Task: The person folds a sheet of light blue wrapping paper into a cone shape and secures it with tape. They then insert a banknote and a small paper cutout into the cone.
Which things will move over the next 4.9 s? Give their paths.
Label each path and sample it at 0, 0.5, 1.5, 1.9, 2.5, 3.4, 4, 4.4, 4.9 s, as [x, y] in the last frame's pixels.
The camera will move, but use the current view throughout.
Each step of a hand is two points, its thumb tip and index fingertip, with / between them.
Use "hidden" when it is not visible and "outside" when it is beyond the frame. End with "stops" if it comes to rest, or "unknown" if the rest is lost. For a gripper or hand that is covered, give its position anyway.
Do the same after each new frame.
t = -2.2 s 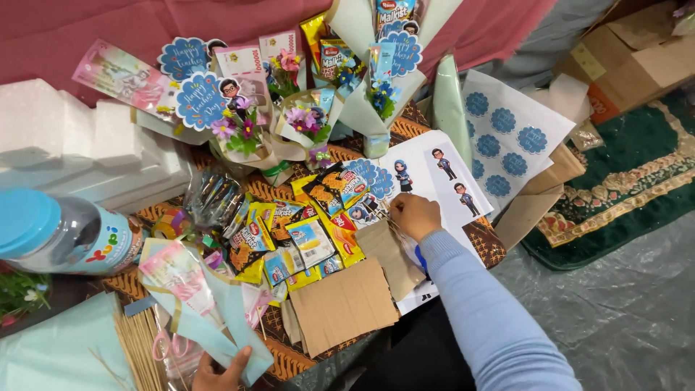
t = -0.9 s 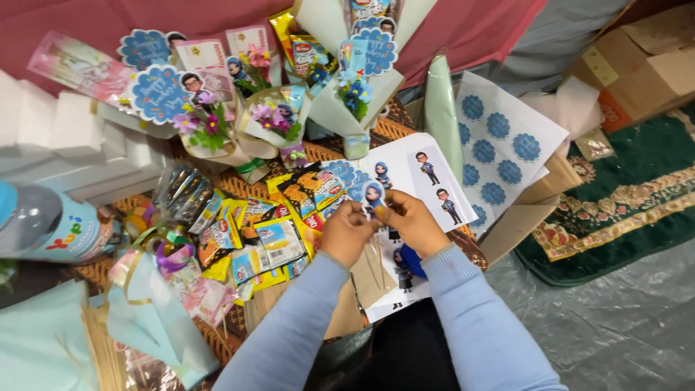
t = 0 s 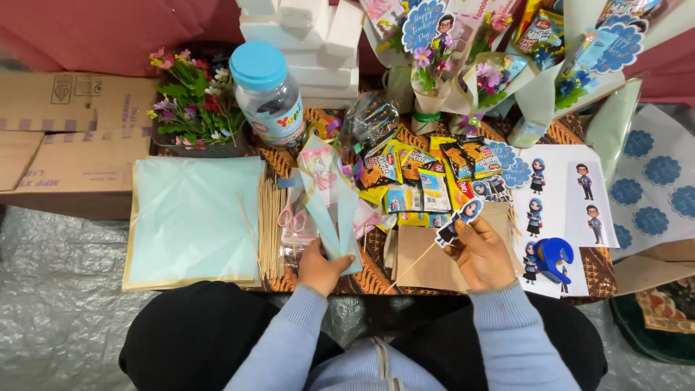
light blue paper cone with pink banknote: [330, 206] [330, 221] [357, 282] [361, 280] [367, 260] [369, 254] [376, 258] [375, 255] [383, 252]
hijab girl paper cutout on a stick: [459, 223] [515, 250] [460, 287] [449, 262] [439, 235] [441, 218] [429, 220] [438, 211] [437, 208]
left hand: [355, 256]/[324, 239] [344, 276]/[325, 242] [365, 294]/[344, 259] [366, 293]/[348, 258] [363, 293]/[349, 254] [365, 297]/[355, 259] [367, 298]/[358, 260] [370, 301]/[361, 260] [374, 308]/[371, 272]
right hand: [458, 220]/[459, 218] [516, 254]/[530, 247] [442, 293]/[450, 276] [438, 276]/[452, 254] [436, 248]/[451, 216] [439, 228]/[451, 199] [430, 223]/[434, 206] [441, 214]/[444, 195] [444, 207]/[443, 188]

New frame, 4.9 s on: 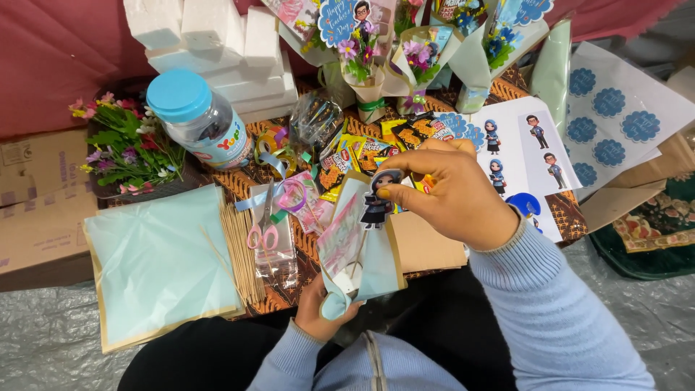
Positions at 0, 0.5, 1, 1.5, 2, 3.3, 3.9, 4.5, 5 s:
light blue paper cone with pink banknote: [354, 248] [361, 255] [361, 252] [360, 254] [341, 238] [368, 249] [368, 250] [346, 230] [340, 227]
hijab girl paper cutout on a stick: [379, 198] [383, 209] [380, 214] [377, 220] [360, 195] [391, 221] [392, 224] [364, 189] [349, 177]
left hand: [357, 305]/[347, 270] [356, 306]/[345, 273] [360, 306]/[349, 272] [360, 308]/[348, 276] [356, 317]/[349, 275] [357, 319]/[349, 281] [358, 317]/[349, 281] [354, 299]/[336, 265] [354, 309]/[342, 276]
right hand: [385, 195]/[381, 176] [391, 198]/[386, 186] [385, 202]/[385, 195] [379, 208]/[381, 206] [375, 203]/[371, 139] [364, 201]/[380, 192] [369, 205]/[383, 199] [375, 229]/[384, 214] [460, 201]/[453, 187]

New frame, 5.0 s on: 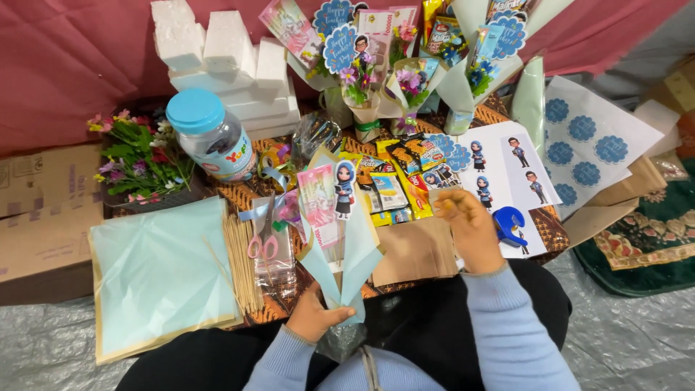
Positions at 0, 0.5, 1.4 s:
light blue paper cone with pink banknote: [337, 237] [320, 228] [360, 245]
hijab girl paper cutout on a stick: [344, 189] [325, 184] [394, 212]
left hand: [351, 315]/[339, 284] [336, 297]/[313, 264] [342, 318]/[339, 275]
right hand: [447, 208]/[440, 195] [474, 188]/[473, 186] [464, 158]/[467, 155]

